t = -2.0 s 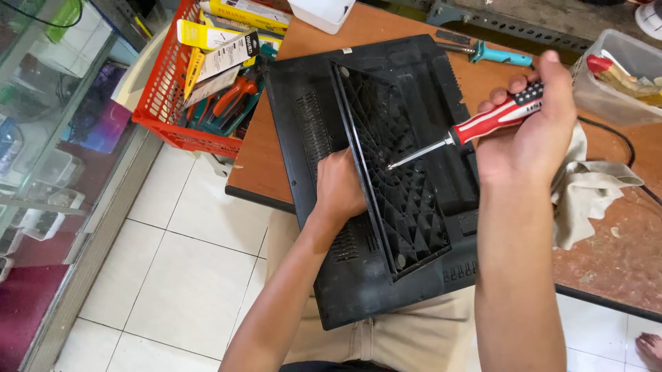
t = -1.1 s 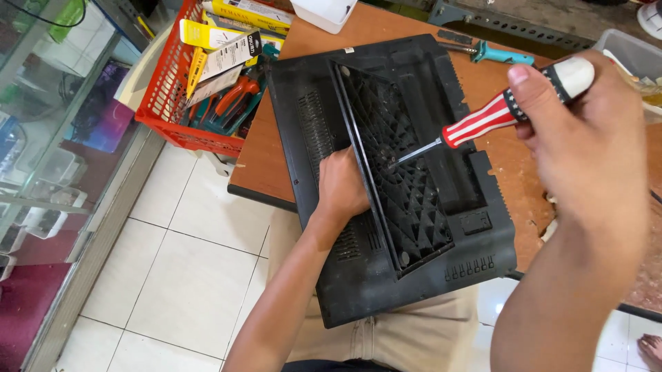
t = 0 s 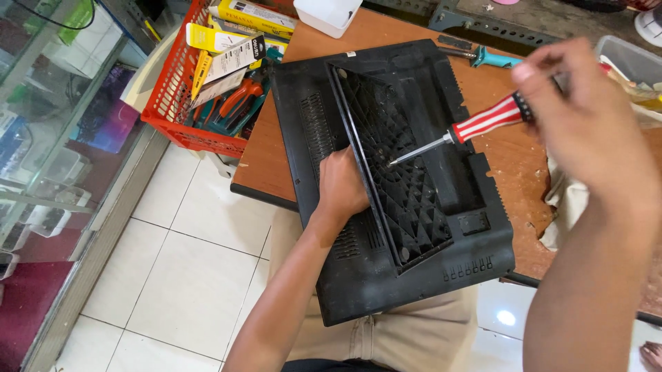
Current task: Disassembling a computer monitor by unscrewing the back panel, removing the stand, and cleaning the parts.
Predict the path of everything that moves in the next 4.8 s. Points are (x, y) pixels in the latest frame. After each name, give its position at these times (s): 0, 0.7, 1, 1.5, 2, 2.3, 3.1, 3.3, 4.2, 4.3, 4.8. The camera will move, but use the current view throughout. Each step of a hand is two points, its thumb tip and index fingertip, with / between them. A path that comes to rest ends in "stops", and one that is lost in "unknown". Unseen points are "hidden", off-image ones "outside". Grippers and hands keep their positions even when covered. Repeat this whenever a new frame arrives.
flag-pattern screwdriver: (486, 121) (484, 122) (484, 123) (480, 113) (486, 125) (484, 120) (485, 117) (487, 119) (421, 163) (417, 170) (413, 166)
right hand: (519, 66)/(530, 68) (507, 78)/(530, 77) (515, 128)/(529, 67) (524, 88)/(548, 49) (575, 116)/(561, 90) (538, 65)/(539, 74) (533, 106)/(564, 57) (547, 122)/(570, 64) (392, 165)/(393, 157) (391, 169)/(397, 179) (391, 166)/(388, 167)

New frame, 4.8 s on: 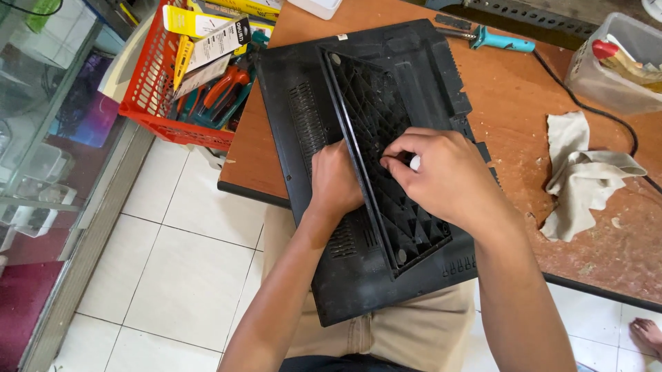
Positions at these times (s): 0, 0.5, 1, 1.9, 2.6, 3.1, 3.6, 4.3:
flag-pattern screwdriver: (412, 160) (412, 156) (413, 158) (418, 160) (409, 49) hidden hidden (501, 152)
small dark screw: (383, 158) (382, 158) (380, 156) (379, 157) outside outside hidden hidden
small dark screw: hidden hidden hidden hidden (337, 130) (337, 130) (337, 130) (386, 161)
left hand: (379, 161)/(355, 165) (374, 161)/(355, 165) (381, 161)/(356, 163) (384, 162)/(358, 163) (358, 152)/(335, 169) (364, 154)/(341, 169) (365, 155)/(344, 168) (371, 166)/(348, 175)
right hand: (389, 160)/(386, 161) (391, 162)/(380, 161) (386, 156)/(384, 157) (392, 152)/(382, 162) outside outside unknown

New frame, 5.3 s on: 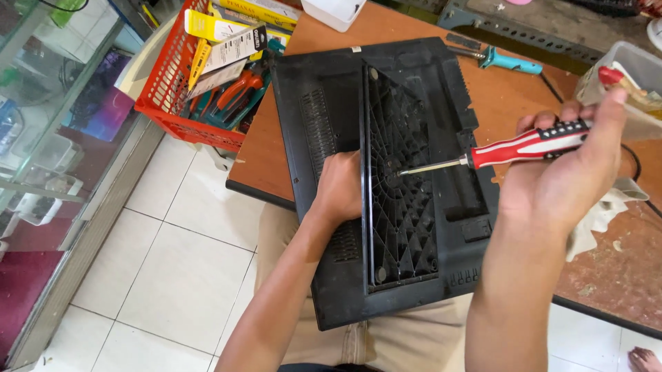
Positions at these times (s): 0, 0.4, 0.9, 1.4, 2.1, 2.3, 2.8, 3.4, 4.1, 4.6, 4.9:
flag-pattern screwdriver: (507, 151) (494, 153) (504, 168) (500, 155) (503, 139) (507, 145) (507, 150) (509, 151) (505, 146) (507, 141) (503, 135)
right hand: (614, 93)/(585, 114) (603, 117)/(584, 140) (620, 158)/(602, 173) (622, 100)/(600, 142) (607, 83)/(563, 106) (592, 85)/(579, 109) (571, 149)/(574, 115) (567, 144)/(565, 108) (583, 97)/(590, 105) (586, 122)/(561, 117) (556, 97)/(569, 101)

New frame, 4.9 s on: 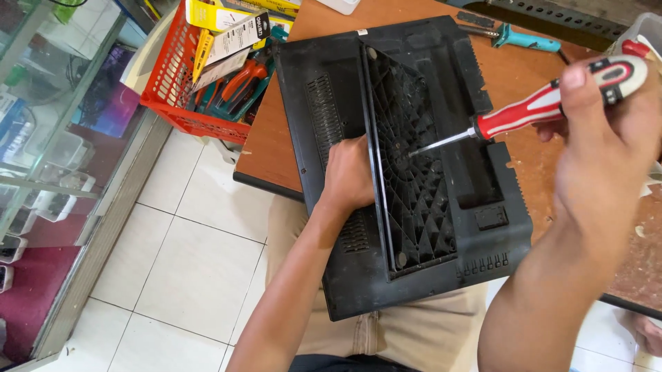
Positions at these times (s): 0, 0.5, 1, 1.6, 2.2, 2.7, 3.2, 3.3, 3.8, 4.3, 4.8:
flag-pattern screwdriver: (519, 114) (517, 102) (518, 103) (521, 100) (524, 117) (523, 109) (522, 103) (524, 102) (515, 92) stops
right hand: (579, 69)/(593, 73) (597, 53)/(603, 36) (597, 51)/(615, 27) (609, 55)/(622, 34) (645, 86)/(647, 64) (630, 84)/(648, 59) (618, 77)/(647, 42) (619, 68)/(646, 37) (613, 52)/(634, 22) (609, 60)/(636, 25) (640, 27)/(628, 18)

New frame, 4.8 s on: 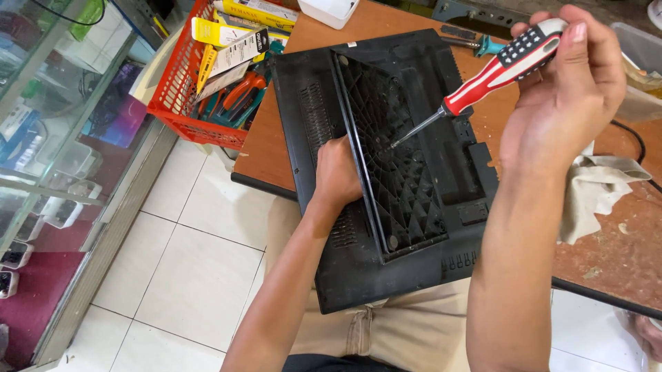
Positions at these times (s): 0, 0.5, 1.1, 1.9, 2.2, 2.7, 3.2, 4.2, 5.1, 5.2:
flag-pattern screwdriver: (478, 87) (477, 85) (474, 86) (470, 91) (467, 89) (471, 82) (469, 58) (482, 9) (501, 57) (499, 62)
black monitor with stand: (385, 168) (383, 169) (383, 165) (380, 160) (381, 159) (382, 158) (384, 160) (398, 137) stops
small dark screw: (392, 147) (392, 145) (393, 146) (393, 147) (395, 145) (395, 144) (390, 137) (402, 110) (401, 121) (401, 121)
left hand: (368, 159)/(351, 165) (367, 158)/(350, 165) (365, 158)/(350, 166) (370, 157)/(353, 165) (373, 159)/(353, 164) (376, 156)/(354, 163) (364, 157)/(346, 161) (381, 129)/(358, 141) (377, 131)/(358, 142) (376, 133)/(359, 142)
right hand: (571, 27)/(564, 21) (536, 41)/(570, 19) (550, 40)/(564, 34) (556, 51)/(563, 42) (545, 54)/(556, 47) (559, 52)/(545, 44) (526, 24)/outside outside (550, 51)/(549, 12) (519, 54)/(533, 28)

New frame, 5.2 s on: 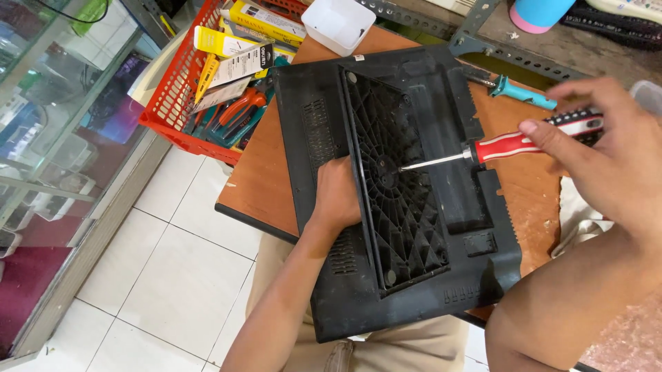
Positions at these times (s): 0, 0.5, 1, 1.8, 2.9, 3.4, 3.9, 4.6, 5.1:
flag-pattern screwdriver: (509, 144) (537, 136) (483, 145) (412, 153) (412, 153) (412, 153) (412, 153) (412, 153) (440, 174)
small dark screw: (399, 169) (398, 167) (398, 167) (396, 171) (377, 170) (400, 144) (365, 30) hidden hidden
left hand: (371, 179)/(351, 188) (371, 178)/(352, 187) (373, 176)/(351, 185) (373, 175)/(355, 186) (372, 174)/(355, 184) (368, 170)/(354, 185) (350, 167)/(330, 193) (359, 174)/(338, 194) (365, 170)/(342, 188)
right hand: (533, 124)/(551, 98) (552, 141)/(568, 111) (483, 157)/(502, 146) (403, 168)/(400, 168) (385, 173)/(376, 171) (400, 142)/(393, 141) (368, 30)/(365, 33) (450, 124)/(436, 110) (469, 182)/(480, 161)

